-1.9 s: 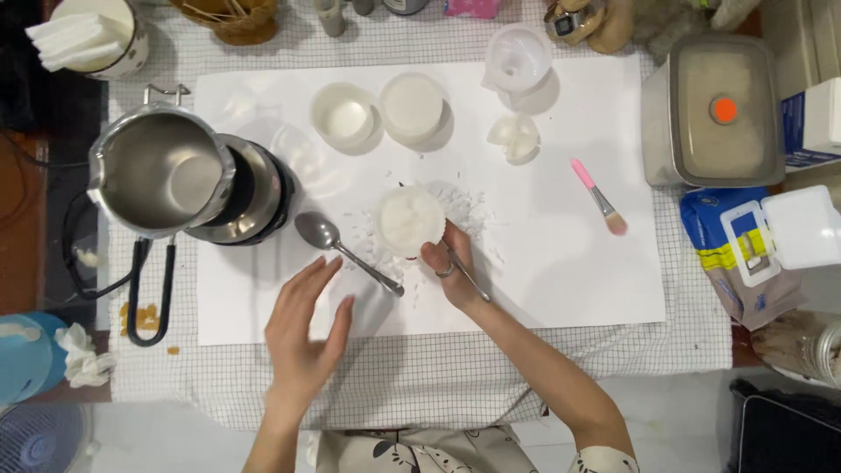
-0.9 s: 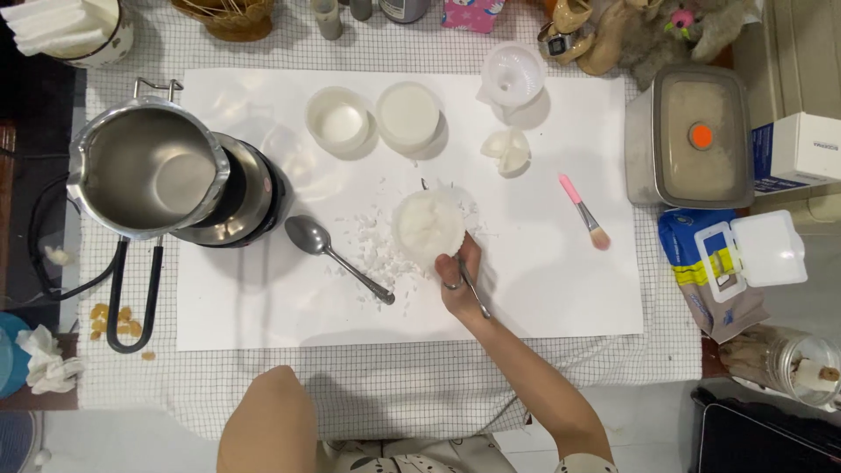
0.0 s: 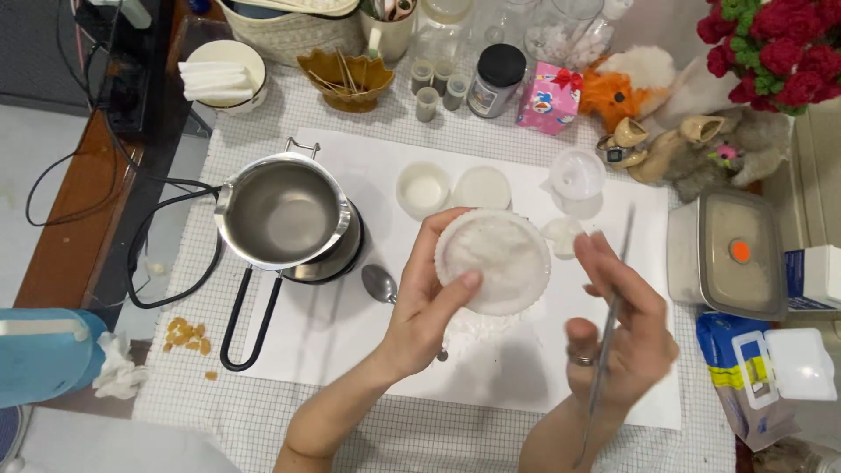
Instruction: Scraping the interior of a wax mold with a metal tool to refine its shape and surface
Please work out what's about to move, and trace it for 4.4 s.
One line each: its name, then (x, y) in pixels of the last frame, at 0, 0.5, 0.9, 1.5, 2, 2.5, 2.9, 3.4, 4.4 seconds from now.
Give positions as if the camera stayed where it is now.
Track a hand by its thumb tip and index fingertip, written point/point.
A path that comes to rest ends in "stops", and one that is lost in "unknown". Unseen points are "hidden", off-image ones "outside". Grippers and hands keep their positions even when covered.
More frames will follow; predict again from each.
round white wax mold: (494, 260) (531, 272) (544, 296) (530, 270) (538, 286) (537, 307) (538, 291) (527, 271) (525, 258)
long metal carving tool: (606, 342) (625, 375) (640, 385) (627, 360) (668, 367) (663, 367) (602, 388) (583, 375) (557, 376)
left hand: (480, 279)/(479, 220) (532, 322)/(518, 215) (550, 374)/(540, 229) (531, 326)/(531, 211) (550, 353)/(541, 226) (562, 398)/(534, 244) (542, 368)/(511, 229) (513, 289)/(524, 225) (505, 285)/(508, 214)
right hand: (578, 333)/(603, 266) (584, 368)/(569, 335) (598, 389)/(587, 351) (582, 342)/(572, 311) (641, 366)/(613, 329) (641, 373)/(607, 334) (574, 382)/(558, 357) (541, 350)/(533, 326) (524, 363)/(524, 323)

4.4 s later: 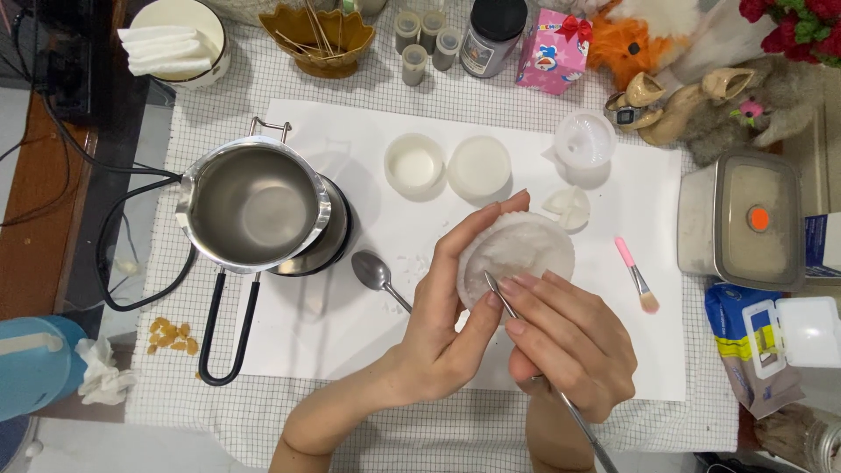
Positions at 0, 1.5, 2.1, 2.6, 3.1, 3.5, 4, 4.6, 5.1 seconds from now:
round white wax mold: (516, 259) (513, 274) (533, 277) (512, 275) (517, 277) (517, 266) (537, 279) (520, 276) (517, 280)
long metal carving tool: (552, 382) (557, 390) (589, 388) (606, 386) (555, 391) (537, 393) (664, 319) (569, 382) (550, 392)
left hand: (496, 289)/(497, 211) (481, 292)/(492, 231) (493, 299)/(514, 247) (481, 281)/(494, 215) (480, 291)/(495, 222) (476, 290)/(488, 229) (509, 288)/(531, 246) (489, 280)/(500, 220) (479, 292)/(493, 226)
right hand: (517, 370)/(517, 325) (515, 380)/(520, 341) (541, 359)/(527, 327) (565, 366)/(543, 332) (524, 371)/(514, 338) (507, 355)/(499, 327) (579, 298)/(547, 289) (532, 341)/(516, 315) (520, 360)/(503, 330)

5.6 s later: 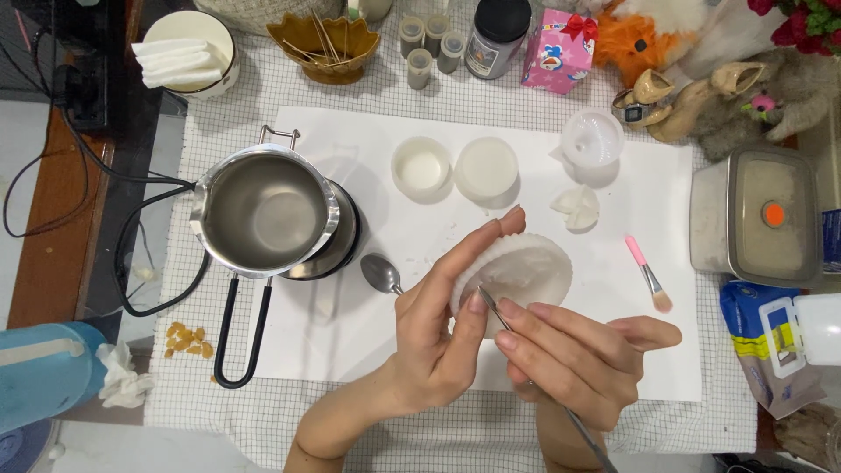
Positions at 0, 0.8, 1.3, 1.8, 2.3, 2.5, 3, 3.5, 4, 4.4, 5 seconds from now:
round white wax mold: (515, 279) (518, 284) (522, 283) (532, 286) (511, 265) (509, 269) (512, 269) (533, 279) (510, 261) (510, 265) (519, 261)
long metal carving tool: (549, 390) (554, 393) (572, 390) (644, 335) (568, 377) (553, 384) (539, 395) (670, 315) (566, 383) (540, 394) (611, 349)
left hand: (476, 293)/(494, 227) (475, 296)/(498, 230) (478, 297)/(498, 240) (515, 289)/(528, 234) (482, 272)/(490, 209) (475, 277)/(483, 211) (476, 288)/(481, 231) (501, 282)/(524, 234) (476, 268)/(480, 213) (472, 280)/(472, 228) (480, 276)/(489, 231)
right hand: (520, 367)/(506, 337) (523, 372)/(512, 342) (538, 356)/(507, 331) (579, 318)/(544, 294) (534, 344)/(517, 317) (524, 356)/(514, 329) (520, 352)/(501, 335) (589, 300)/(554, 292) (537, 347)/(518, 320) (533, 366)/(504, 337) (545, 322)/(530, 301)

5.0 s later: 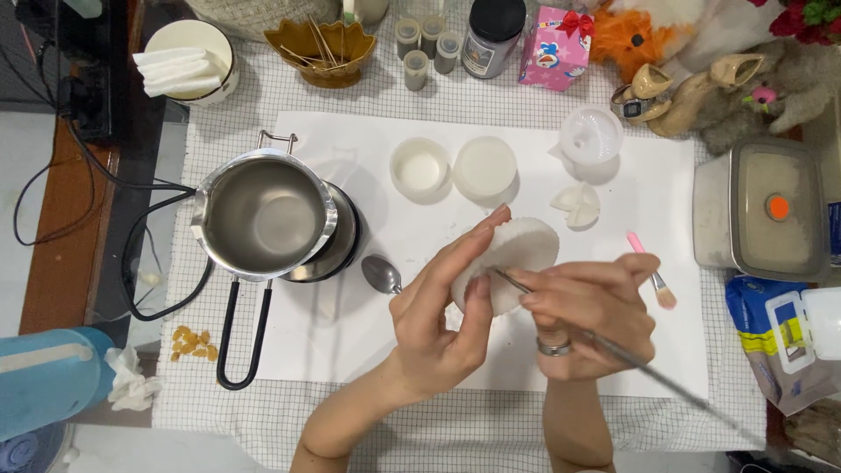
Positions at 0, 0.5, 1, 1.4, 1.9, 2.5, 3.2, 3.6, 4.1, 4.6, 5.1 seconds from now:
round white wax mold: (515, 260) (491, 246) (496, 250) (516, 257) (509, 248) (491, 248) (504, 255) (522, 260) (492, 248) (497, 250) (503, 247)
long metal carving tool: (610, 347) (544, 370) (535, 377) (596, 358) (613, 362) (540, 375) (536, 379) (650, 323) (556, 375) (543, 374) (632, 326)
left hand: (477, 276)/(484, 231) (464, 259)/(456, 204) (465, 268)/(461, 223) (481, 274)/(492, 237) (484, 254)/(472, 192) (468, 258)/(456, 203) (481, 273)/(462, 219) (491, 269)/(497, 230) (473, 258)/(458, 203) (477, 263)/(460, 210) (480, 251)/(472, 201)
right hand: (544, 321)/(529, 300) (510, 330)/(493, 302) (510, 336)/(490, 308) (535, 307)/(522, 290) (558, 318)/(569, 311) (509, 333)/(517, 331) (518, 327)/(513, 332) (565, 291)/(558, 278) (516, 317)/(524, 321) (529, 319)/(514, 322) (560, 287)/(560, 288)

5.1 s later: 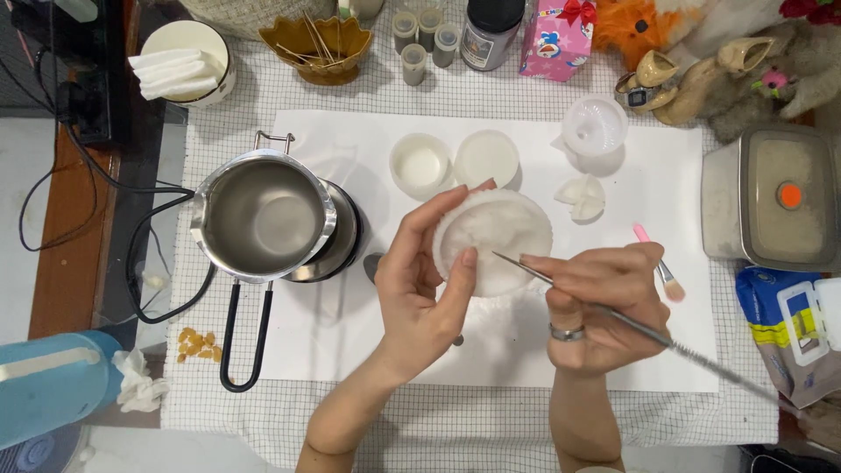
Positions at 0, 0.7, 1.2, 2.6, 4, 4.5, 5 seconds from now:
round white wax mold: (494, 242) (486, 244) (516, 254) (490, 236) (482, 247) (508, 255) (484, 275)
long metal carving tool: (628, 321) (524, 368) (562, 373) (527, 370) (532, 383) (566, 384) (527, 405)
left hand: (471, 247)/(462, 195) (461, 254)/(446, 190) (488, 271)/(478, 216) (461, 255)/(448, 209) (417, 254)/(442, 212) (493, 321)/(477, 202) (510, 339)/(458, 225)
right hand: (554, 282)/(555, 283) (515, 319)/(496, 322) (541, 325)/(531, 321) (507, 318)/(485, 292) (504, 361)/(489, 313) (526, 348)/(521, 326) (497, 361)/(487, 355)

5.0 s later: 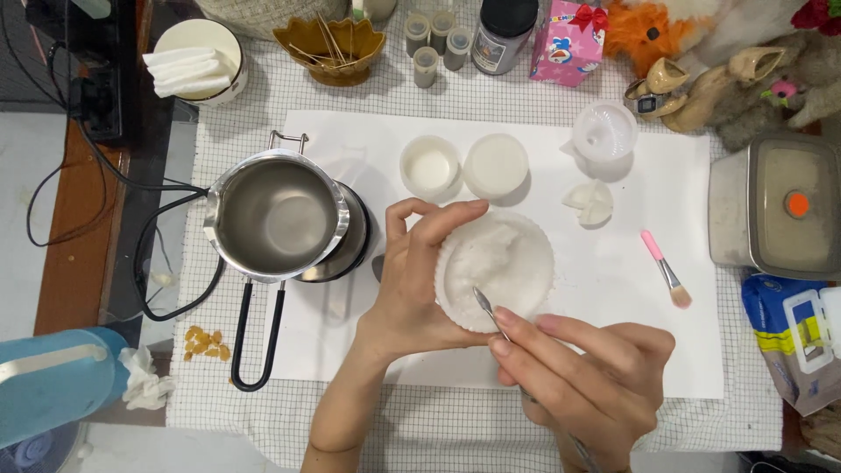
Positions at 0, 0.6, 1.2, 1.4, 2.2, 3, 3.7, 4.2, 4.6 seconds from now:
round white wax mold: (495, 269) (502, 278) (524, 289) (502, 266) (503, 277) (530, 291) (502, 272) stops
long metal carving tool: (539, 397) (533, 402) (657, 346) (592, 400) (534, 405) (651, 363) (547, 404) (531, 408) (530, 407)
left hand: (520, 334)/(470, 219) (518, 309)/(464, 234) (562, 338)/(518, 242) (537, 332)/(477, 203) (532, 314)/(468, 225) (566, 340)/(519, 250) (528, 316)/(468, 221) (538, 308)/(462, 224) (510, 293)/(458, 233)
right hand: (510, 353)/(499, 348) (517, 347)/(497, 362) (575, 324)/(556, 316) (544, 366)/(531, 345) (515, 389)/(501, 363) (581, 341)/(549, 330) (514, 370)/(503, 351) (512, 349)/(494, 358) (529, 339)/(493, 358)

